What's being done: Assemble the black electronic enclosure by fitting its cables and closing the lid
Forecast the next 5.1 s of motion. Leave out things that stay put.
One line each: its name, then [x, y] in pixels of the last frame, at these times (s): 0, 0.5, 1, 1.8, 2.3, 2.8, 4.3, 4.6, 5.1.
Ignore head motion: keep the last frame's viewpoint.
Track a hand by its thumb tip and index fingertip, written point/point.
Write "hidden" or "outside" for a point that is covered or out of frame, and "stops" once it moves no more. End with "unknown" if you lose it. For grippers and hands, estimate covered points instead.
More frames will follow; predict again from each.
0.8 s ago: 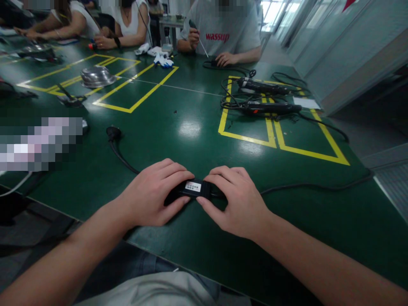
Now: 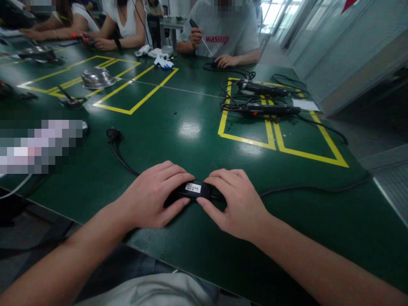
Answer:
black enclosure lid with white label: [193, 189] [192, 186] [184, 165] [185, 165] [185, 165] [191, 181] [185, 170] [187, 169] [189, 169]
left hand: [190, 197]/[195, 183] [188, 192]/[194, 178] [177, 169]/[183, 162] [173, 179]/[177, 184] [177, 166]/[188, 157] [178, 188]/[195, 176] [181, 178]/[185, 168] [181, 172]/[186, 168] [181, 187]/[178, 190]
right hand: [200, 195]/[201, 189] [206, 193]/[209, 182] [208, 193]/[211, 197] [215, 185]/[208, 190] [212, 184]/[206, 185] [221, 187]/[210, 174] [202, 199]/[203, 173] [204, 196]/[203, 182] [201, 196]/[203, 189]

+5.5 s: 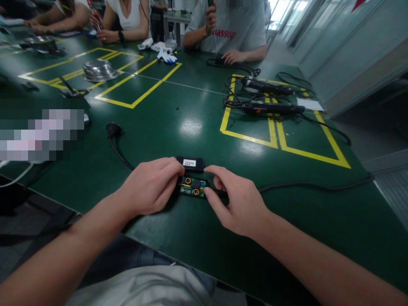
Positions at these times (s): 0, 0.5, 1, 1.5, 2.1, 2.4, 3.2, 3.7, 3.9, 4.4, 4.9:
black enclosure lid with white label: [189, 164] [189, 164] [192, 160] [194, 181] [194, 180] [193, 159] stops
left hand: [176, 175]/[180, 182] [179, 170]/[188, 163] [193, 166]/[196, 157] [193, 191]/[200, 179] [195, 190]/[199, 179] [198, 170]/[197, 159] [187, 184]/[178, 174] [188, 186]/[178, 179] [184, 173]/[175, 178] stops
right hand: [207, 187]/[200, 173] [212, 180]/[205, 175] [218, 176]/[211, 169] [210, 197]/[204, 177] [203, 189]/[204, 183] [208, 188]/[211, 174] [205, 187]/[203, 182] [209, 187]/[206, 180] [218, 181]/[213, 184] [219, 178]/[210, 179] [217, 178]/[210, 183]

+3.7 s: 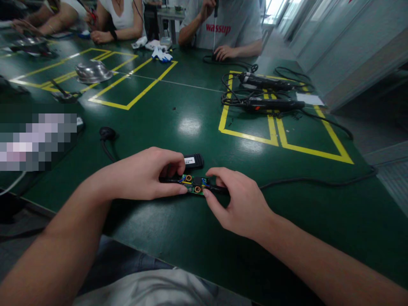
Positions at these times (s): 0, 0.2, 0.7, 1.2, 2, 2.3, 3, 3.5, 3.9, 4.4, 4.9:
left hand: [187, 190]/[176, 182] [182, 176]/[173, 182] [183, 176]/[172, 181] [180, 176]/[171, 180] [180, 177]/[167, 182] [179, 181]/[169, 186] [176, 185]/[169, 188] [175, 185]/[168, 188] [178, 182]/[168, 187] [180, 182]/[169, 185] [186, 166]/[188, 158]
right hand: [208, 189]/[206, 182] [218, 183]/[213, 186] [218, 179]/[209, 181] [216, 180]/[209, 185] [213, 180]/[204, 184] [214, 181]/[205, 184] [214, 181]/[205, 186] [213, 182]/[207, 186] [210, 183]/[206, 186] [210, 183]/[207, 188] [211, 183]/[205, 182]

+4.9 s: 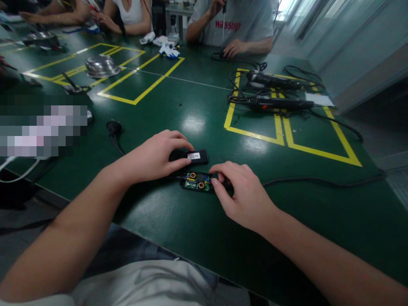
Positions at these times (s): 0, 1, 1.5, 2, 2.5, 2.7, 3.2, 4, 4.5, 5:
black enclosure lid with white label: [193, 157] [194, 157] [197, 163] [197, 180] stops
left hand: [191, 161]/[193, 154] [190, 163]/[194, 154] [192, 170]/[198, 157] [194, 188]/[199, 178] stops
right hand: [215, 179]/[208, 178] [216, 181]/[209, 182] [226, 182]/[221, 164] [207, 189]/[207, 178] stops

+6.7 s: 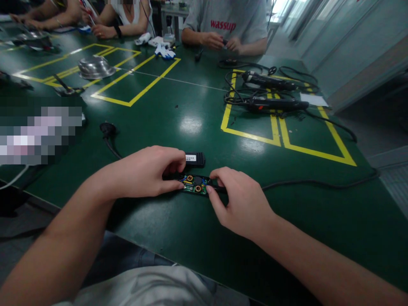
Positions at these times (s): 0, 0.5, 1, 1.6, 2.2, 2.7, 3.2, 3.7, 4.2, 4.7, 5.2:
black enclosure lid with white label: [191, 159] [191, 159] [191, 159] [191, 159] [191, 159] [191, 156] [195, 183] [193, 182] [193, 183] [194, 180] [191, 158]
left hand: [184, 185]/[176, 178] [184, 172]/[173, 177] [179, 179]/[169, 181] [177, 179]/[169, 180] [180, 176]/[173, 180] [185, 165]/[194, 157] [183, 188]/[199, 178] [183, 189]/[196, 179] [184, 189]/[195, 179] [187, 188]/[195, 176] [184, 163]/[190, 156]
right hand: [211, 186]/[209, 185] [220, 180]/[213, 184] [219, 180]/[213, 186] [218, 181]/[214, 188] [216, 181]/[220, 192] [215, 180]/[215, 188] [218, 194]/[210, 169] [203, 189]/[205, 182] [202, 190]/[204, 183] [203, 191]/[205, 176] [211, 185]/[210, 187]

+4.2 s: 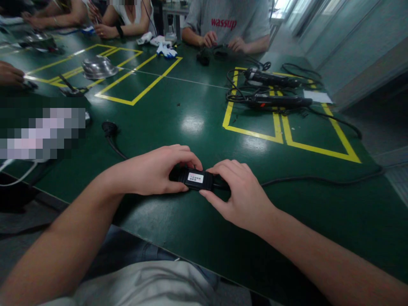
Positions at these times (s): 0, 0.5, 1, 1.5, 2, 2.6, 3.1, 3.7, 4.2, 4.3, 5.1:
black enclosure lid with white label: [195, 179] [196, 177] [193, 155] [193, 155] [193, 155] [193, 155] [193, 155] [192, 156] [197, 175] [196, 180] [196, 180]
left hand: [186, 186]/[197, 176] [189, 185]/[197, 173] [186, 160]/[192, 154] [185, 179]/[182, 177] [186, 179]/[178, 178] [183, 179]/[177, 179] [183, 177]/[176, 178] [190, 160]/[192, 154] [191, 181]/[199, 169] [190, 186]/[198, 177] [191, 187]/[197, 178]
right hand: [203, 187]/[206, 180] [205, 188]/[207, 173] [213, 182]/[212, 184] [212, 183]/[210, 185] [215, 180]/[212, 185] [217, 179]/[216, 188] [215, 180]/[218, 189] [218, 180]/[217, 181] [203, 191]/[210, 158] [202, 191]/[206, 168] [202, 187]/[205, 179]

